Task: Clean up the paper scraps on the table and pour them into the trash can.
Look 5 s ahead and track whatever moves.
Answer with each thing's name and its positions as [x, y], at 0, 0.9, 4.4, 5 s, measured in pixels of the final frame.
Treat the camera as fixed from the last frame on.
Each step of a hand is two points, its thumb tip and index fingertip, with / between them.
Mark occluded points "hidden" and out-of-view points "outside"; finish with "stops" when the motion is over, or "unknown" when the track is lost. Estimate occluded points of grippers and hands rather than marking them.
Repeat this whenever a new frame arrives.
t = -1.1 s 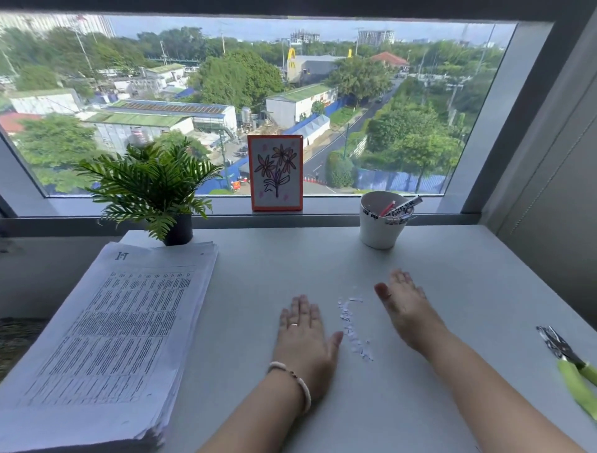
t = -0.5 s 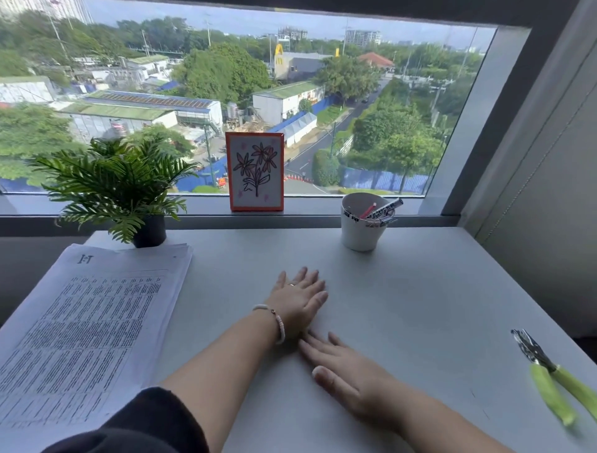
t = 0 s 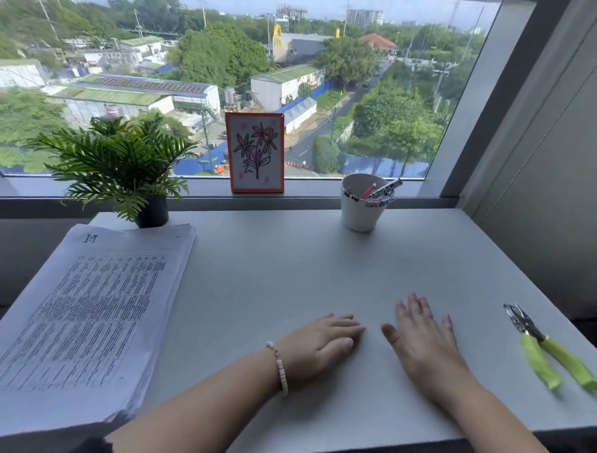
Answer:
left hand: [349, 337]/[362, 322] [333, 321]/[332, 296] unknown
right hand: [390, 320]/[399, 292] [336, 318]/[344, 297] unknown

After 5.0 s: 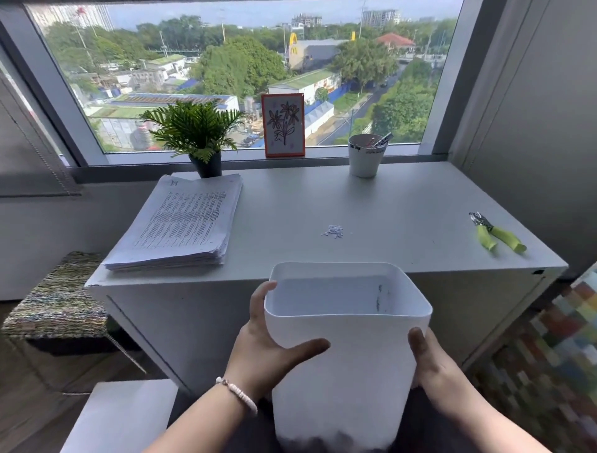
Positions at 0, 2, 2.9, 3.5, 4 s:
white plastic trash can: [343, 355] [340, 330] [342, 368] [343, 370] [346, 376]
left hand: [324, 344]/[279, 284] [320, 361]/[282, 293] [325, 364]/[285, 302] stops
right hand: [414, 327]/[392, 307] [320, 216]/[323, 204] [323, 313]/[311, 322] [310, 286]/[305, 259] [395, 240]/[400, 229]

